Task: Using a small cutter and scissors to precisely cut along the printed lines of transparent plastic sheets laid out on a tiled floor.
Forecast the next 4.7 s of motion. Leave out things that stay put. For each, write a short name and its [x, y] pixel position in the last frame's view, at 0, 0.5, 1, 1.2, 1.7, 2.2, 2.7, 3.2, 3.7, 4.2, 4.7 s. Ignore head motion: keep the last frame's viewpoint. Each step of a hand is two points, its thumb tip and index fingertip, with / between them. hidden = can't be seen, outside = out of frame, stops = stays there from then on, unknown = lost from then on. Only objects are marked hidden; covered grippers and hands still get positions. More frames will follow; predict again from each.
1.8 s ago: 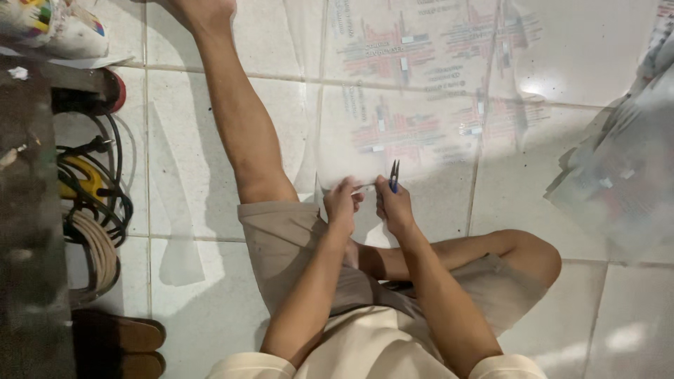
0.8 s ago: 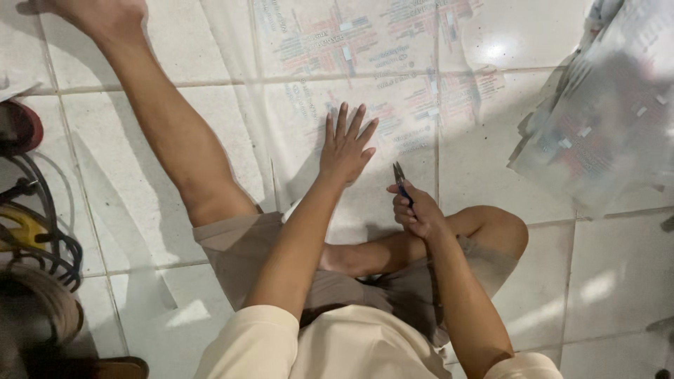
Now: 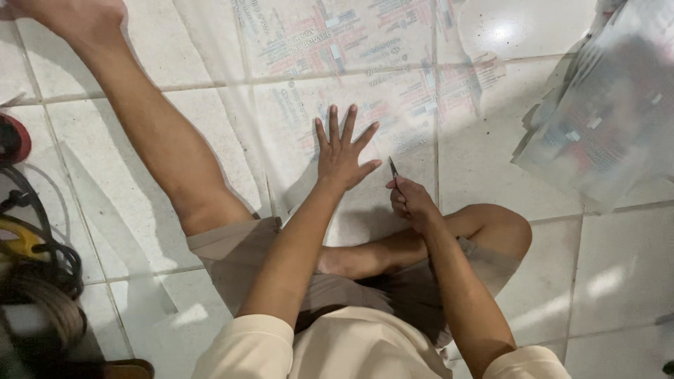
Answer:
blue-handled thread snips: [396, 176] [393, 171] [391, 158] [391, 155] [391, 151] [390, 143] [395, 136] [403, 126] [399, 110] [382, 97] [351, 82]
left hand: [381, 161]/[377, 123] [382, 164]/[377, 124] [384, 165]/[377, 123] [384, 166]/[376, 123] [387, 166]/[376, 123] [382, 165]/[375, 122] [380, 164]/[374, 121] [388, 163]/[382, 119] [397, 157]/[398, 125] [395, 156]/[397, 125] [392, 156]/[393, 128]
right hand: [399, 177]/[387, 186] [397, 176]/[387, 187] [395, 164]/[384, 177] [394, 161]/[381, 172] [395, 156]/[383, 169] [390, 150]/[379, 158] [396, 139]/[386, 148] [408, 130]/[399, 146] [405, 112]/[408, 130] [392, 95]/[400, 109] [358, 87]/[354, 109]

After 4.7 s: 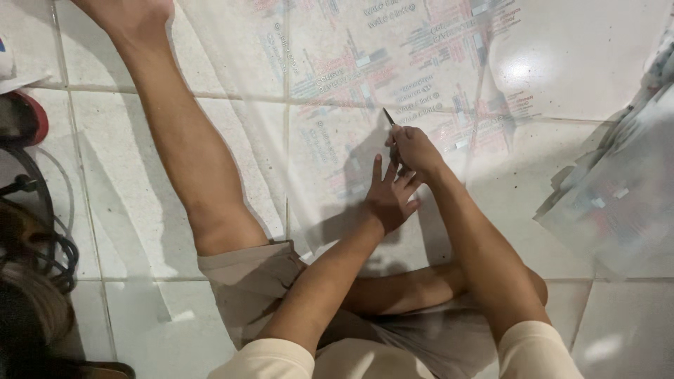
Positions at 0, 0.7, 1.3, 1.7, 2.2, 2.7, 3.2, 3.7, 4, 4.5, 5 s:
blue-handled thread snips: [391, 120] [388, 100] [409, 80] [409, 64] [399, 65] [389, 64] [360, 57] [351, 58] [350, 63] [350, 69] [341, 75]
large printed transparent plastic sheet: [363, 107] [363, 107] [363, 107] [363, 107] [363, 107] [370, 102] [367, 103] [375, 103] [380, 104] [381, 100] [367, 87]
left hand: [420, 201]/[424, 172] [413, 197]/[422, 162] [417, 198]/[426, 165] [417, 206]/[425, 174] [420, 198]/[417, 152] [405, 128]/[392, 83] [405, 127]/[390, 89] [388, 145]/[387, 111] [322, 57]/[322, 18] [328, 77]/[327, 42] [337, 87]/[327, 51]
right hand: [397, 126]/[388, 147] [389, 105]/[378, 111] [416, 82]/[406, 96] [420, 69]/[415, 90] [413, 64]/[413, 85] [401, 64]/[408, 81] [371, 67]/[376, 82] [363, 60]/[367, 82] [362, 68]/[365, 86] [364, 75]/[364, 92] [347, 82]/[337, 101]

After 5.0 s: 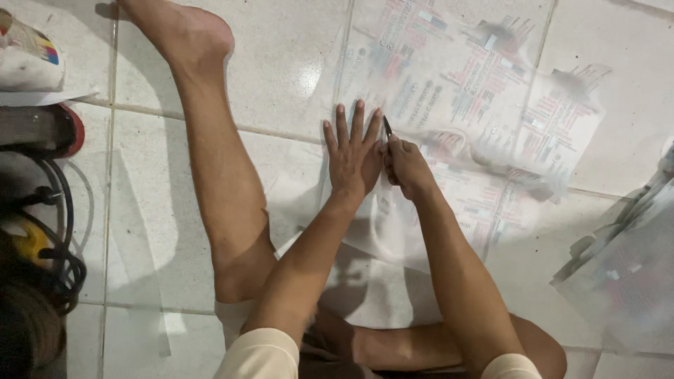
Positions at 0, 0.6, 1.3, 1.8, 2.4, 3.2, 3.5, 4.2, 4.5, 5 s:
blue-handled thread snips: [388, 130] [391, 124] [390, 105] [376, 103] [369, 101] [364, 103] [367, 104] [363, 108] [360, 111] [354, 113]
large printed transparent plastic sheet: [432, 158] [412, 202] stops
left hand: [381, 139]/[382, 109] [384, 140]/[378, 110] [381, 152]/[382, 122] [377, 154]/[381, 124] [376, 155]/[381, 126] [378, 153]/[379, 123] stops
right hand: [393, 137]/[380, 152] [395, 128]/[385, 141] [401, 108]/[409, 124] [386, 101]/[395, 119] [384, 93]/[390, 105] [370, 97]/[372, 100] [376, 97]/[380, 101] [370, 101]/[381, 114] [373, 106]/[382, 124] [360, 111]/[369, 129]

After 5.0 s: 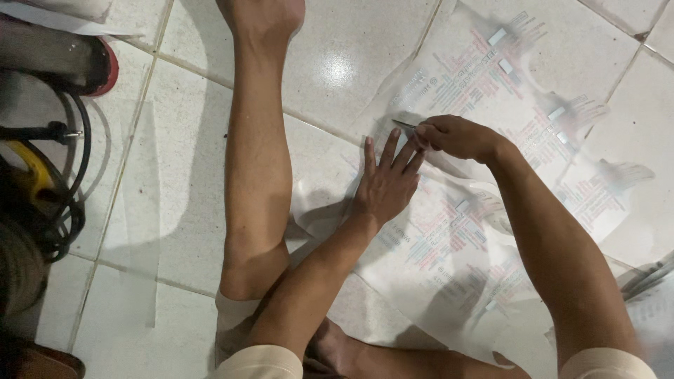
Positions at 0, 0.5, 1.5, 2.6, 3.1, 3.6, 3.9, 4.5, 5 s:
blue-handled thread snips: [406, 126] [383, 111] [666, 179] outside outside [471, 365] [408, 344] [405, 326] [400, 318]
large printed transparent plastic sheet: [437, 232] [437, 232] [437, 232] [437, 232] [472, 217] [453, 200] [458, 231] [455, 220] [454, 228]
wavy-edged printed plastic piece: [521, 132] [521, 132] [483, 125] [628, 315] [605, 309] stops
left hand: [420, 172]/[427, 147] [418, 174]/[427, 148] [403, 302]/[415, 267] [420, 299]/[429, 257] [423, 264]/[422, 233] [388, 281]/[383, 284] [393, 306]/[388, 303] [385, 281]/[386, 296] [383, 284]/[378, 299]
right hand: [414, 127]/[416, 146] [394, 119]/[396, 141] [633, 184]/[654, 188] outside outside [481, 364]/[459, 362] [412, 344]/[395, 337] [411, 324]/[391, 324] [407, 317]/[388, 322]

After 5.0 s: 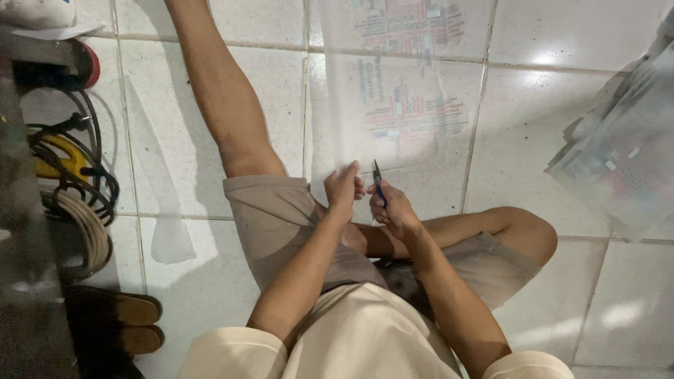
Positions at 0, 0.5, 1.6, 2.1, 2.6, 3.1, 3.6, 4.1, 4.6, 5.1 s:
blue-handled thread snips: [378, 182] [377, 182] [370, 157] [367, 154] [376, 148] [371, 151] [368, 143] [370, 141] [366, 128] [366, 116]
left hand: [358, 163]/[359, 177] [366, 164]/[366, 177] [364, 174]/[366, 183] [348, 139]/[334, 112] [349, 138]/[349, 102] [357, 150]/[355, 120] [360, 169]/[356, 128] [353, 156]/[358, 128] [357, 160]/[353, 127] [363, 168]/[358, 136]
right hand: [384, 179]/[369, 190] [382, 181]/[368, 192] [376, 159]/[365, 174] [372, 156]/[362, 171] [380, 149]/[368, 162] [375, 149]/[362, 160] [373, 147]/[359, 159] [375, 145]/[364, 159] [373, 133]/[361, 148] [372, 120]/[361, 136]

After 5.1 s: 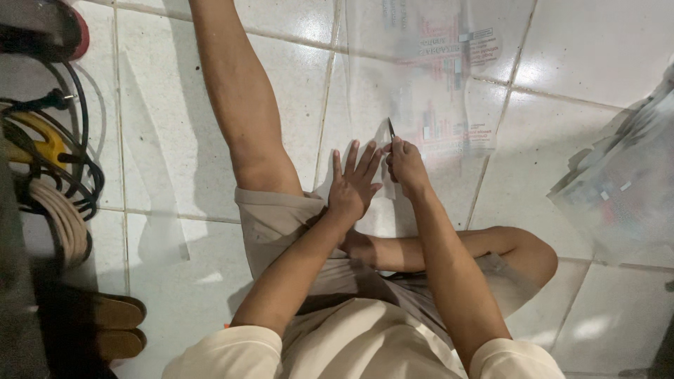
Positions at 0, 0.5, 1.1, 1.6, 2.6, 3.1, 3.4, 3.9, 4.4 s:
blue-handled thread snips: [392, 132] [392, 118] [391, 86] [390, 46] outside outside [487, 154] [465, 212] [482, 241]
large printed transparent plastic sheet: [421, 100] [424, 103] [427, 100] [437, 70] stops
blank clear plastic strip: hidden hidden [369, 120] [365, 76] [365, 76] [365, 76] [348, 57] [127, 152] [131, 157]
left hand: [381, 183]/[380, 150] [383, 198]/[384, 166] [387, 204]/[386, 174] [386, 205]/[386, 174] [383, 210]/[383, 170] [371, 158]/[336, 134] [335, 119]/[336, 122] [121, 201]/[119, 197] [139, 214]/[138, 208]
right hand: [398, 137]/[384, 151] [399, 126]/[385, 141] [398, 93]/[383, 109] [399, 56]/[382, 73] outside outside [492, 150]/[474, 163] [471, 210]/[453, 218] [488, 241]/[469, 243]

